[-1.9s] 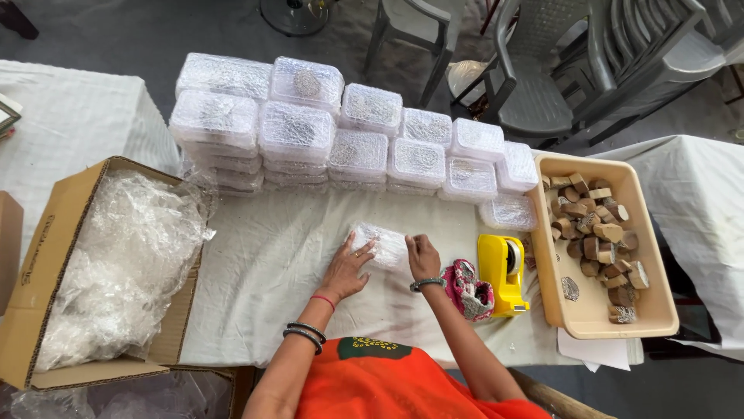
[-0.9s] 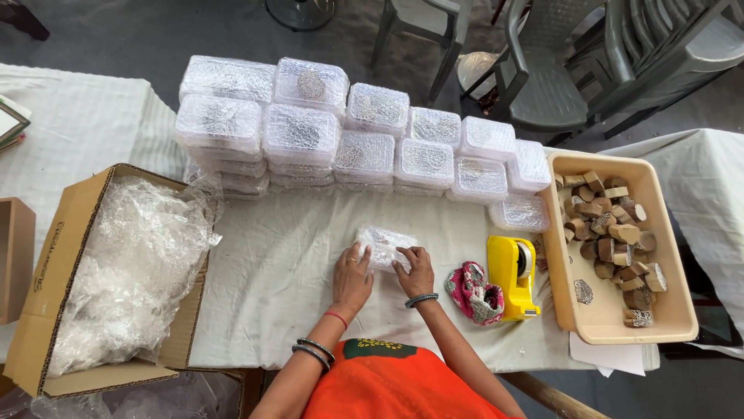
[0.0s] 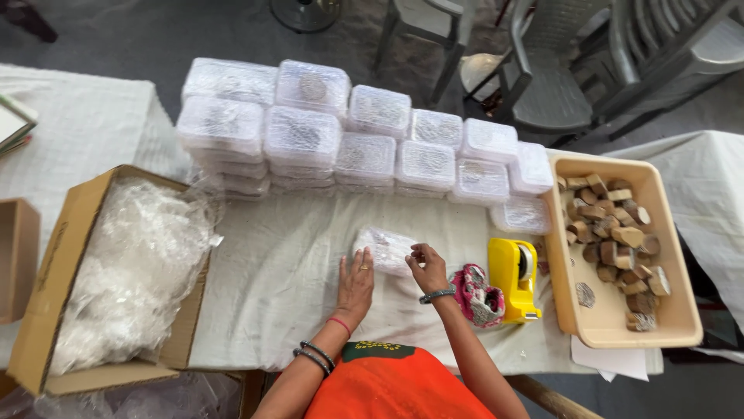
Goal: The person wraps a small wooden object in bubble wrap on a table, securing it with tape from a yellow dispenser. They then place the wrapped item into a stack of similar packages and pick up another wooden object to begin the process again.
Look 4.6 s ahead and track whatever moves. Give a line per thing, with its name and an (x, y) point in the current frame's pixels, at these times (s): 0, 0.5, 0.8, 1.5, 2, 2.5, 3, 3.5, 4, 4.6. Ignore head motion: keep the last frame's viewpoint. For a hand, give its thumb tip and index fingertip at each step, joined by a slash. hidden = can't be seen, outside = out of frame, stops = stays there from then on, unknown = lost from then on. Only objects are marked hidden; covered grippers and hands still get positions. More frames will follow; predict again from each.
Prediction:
right hand: (405, 257)/(412, 248) (534, 299)/(536, 299) (519, 295)/(520, 297) (525, 318)/(525, 323) (541, 337)/(546, 337) (392, 253)/(396, 254) (373, 249)/(382, 245) (386, 244)/(378, 242) (387, 255)/(380, 241) (386, 265)/(379, 243)

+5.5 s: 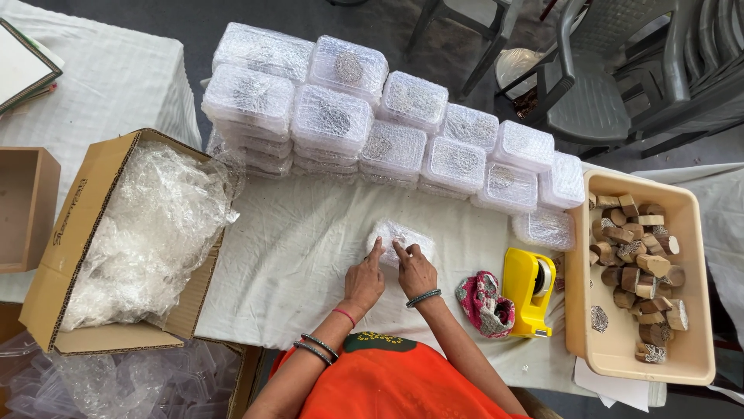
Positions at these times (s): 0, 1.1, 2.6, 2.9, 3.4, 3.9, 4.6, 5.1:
left hand: (376, 272)/(376, 235) (386, 267)/(384, 243) (382, 274)/(383, 253) (374, 265)/(375, 240) (376, 270)/(375, 239) (379, 264)/(379, 234) (377, 258)/(369, 234) (378, 273)/(381, 242)
right hand: (402, 262)/(394, 242) (400, 264)/(392, 247) (403, 265)/(389, 239) (402, 268)/(388, 240) (435, 242)/(439, 228) (530, 304)/(530, 298) (535, 308)/(536, 306) (539, 308)/(539, 310)

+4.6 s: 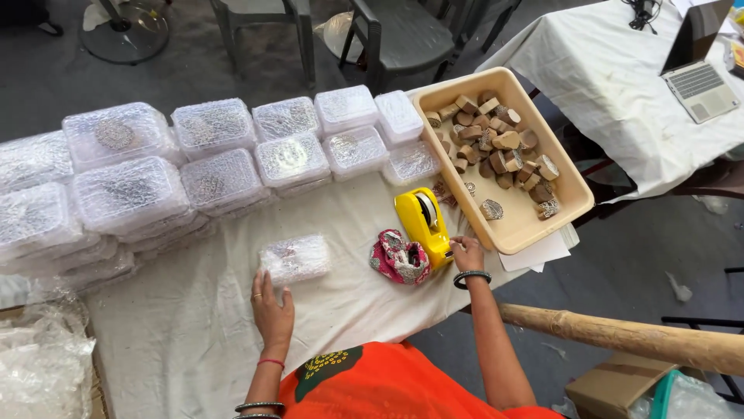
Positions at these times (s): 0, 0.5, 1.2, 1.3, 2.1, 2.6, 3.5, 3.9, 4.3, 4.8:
bubble-wrapped small plastic box: (295, 260) (295, 260) (295, 260) (295, 260) (308, 264) (307, 263) (309, 254) (313, 270) (317, 287) (317, 285)
left hand: (286, 287)/(267, 270) (298, 298)/(284, 270) (295, 300)/(284, 269) (294, 301)/(283, 270) (298, 306)/(290, 271) (294, 308)/(286, 273) (264, 265)/(275, 259) (277, 286)/(279, 284) (285, 300)/(275, 291) (297, 291)/(279, 277)
right hand: (452, 240)/(453, 238) (454, 238)/(456, 239) (457, 260)/(460, 266) (461, 264)/(466, 267) (278, 255)/(283, 251) (287, 255)/(298, 235) (335, 249)/(339, 236) (348, 272)/(347, 262) (356, 275)/(356, 266) (338, 276)/(345, 265)

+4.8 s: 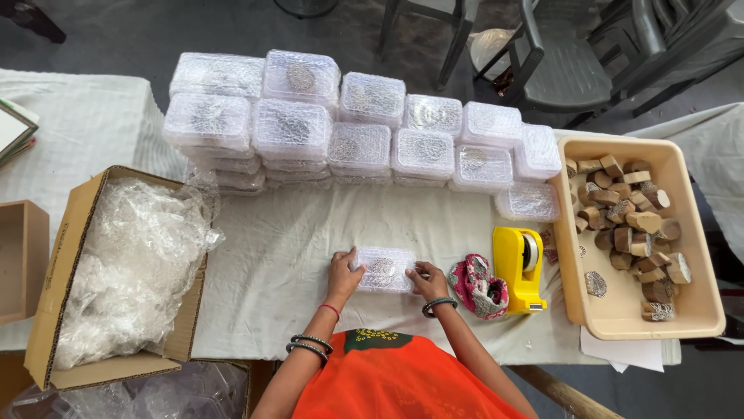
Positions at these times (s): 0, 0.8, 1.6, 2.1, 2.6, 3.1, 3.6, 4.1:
bubble-wrapped small plastic box: (384, 269) (389, 269) (501, 236) (517, 200) (534, 206) (520, 199) stops
left hand: (366, 266)/(354, 247) (368, 260)/(367, 256) (348, 266)/(351, 269) unknown
right hand: (407, 269)/(415, 262) (416, 272)/(426, 267) (527, 252)/(524, 254) (546, 205)/(540, 213) (565, 213)/(567, 223) (547, 205)/(544, 217) (554, 246)/(566, 237) (565, 250)/(572, 244)

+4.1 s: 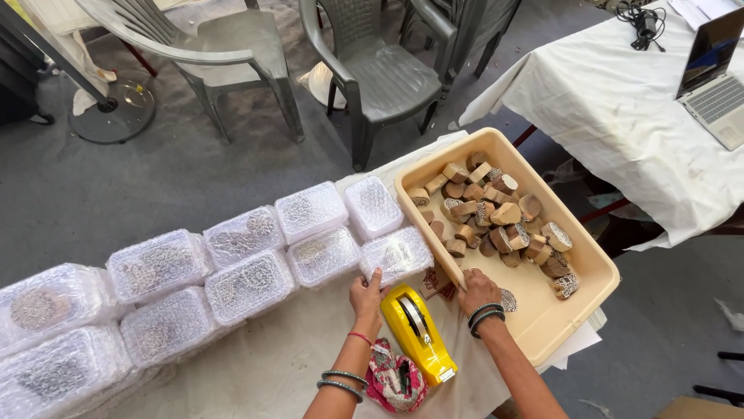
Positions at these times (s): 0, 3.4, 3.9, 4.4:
right hand: (462, 287)/(465, 277) (433, 243)/(436, 225) (481, 239)/(494, 218) (476, 288)/(455, 283)

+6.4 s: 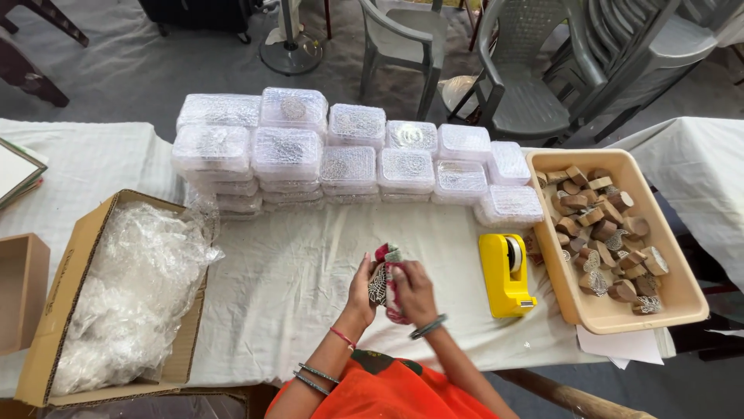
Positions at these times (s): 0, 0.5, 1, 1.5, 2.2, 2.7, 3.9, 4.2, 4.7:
pink patterned cloth: (392, 279) (392, 324) (395, 290) (383, 303) (408, 307) (403, 320) (420, 291) (414, 277) (411, 299)
carved wooden printing block: (377, 284) (378, 276) (377, 279) (374, 274) (370, 269) (375, 275) (375, 265) (393, 276) (374, 254)
left hand: (363, 256)/(380, 266) (364, 255)/(382, 268) (375, 261)/(379, 265) (363, 255)/(375, 265) (354, 245)/(374, 255) (371, 254)/(382, 261) (384, 270)/(374, 247) (399, 279)/(396, 249) (368, 257)/(374, 249)
right hand: (397, 269)/(399, 266) (385, 316)/(391, 315) (395, 286)/(394, 285) (378, 314)/(380, 305) (412, 298)/(410, 290) (401, 302)/(405, 305) (419, 281)/(420, 277) (411, 260)/(413, 260) (410, 290)/(410, 285)

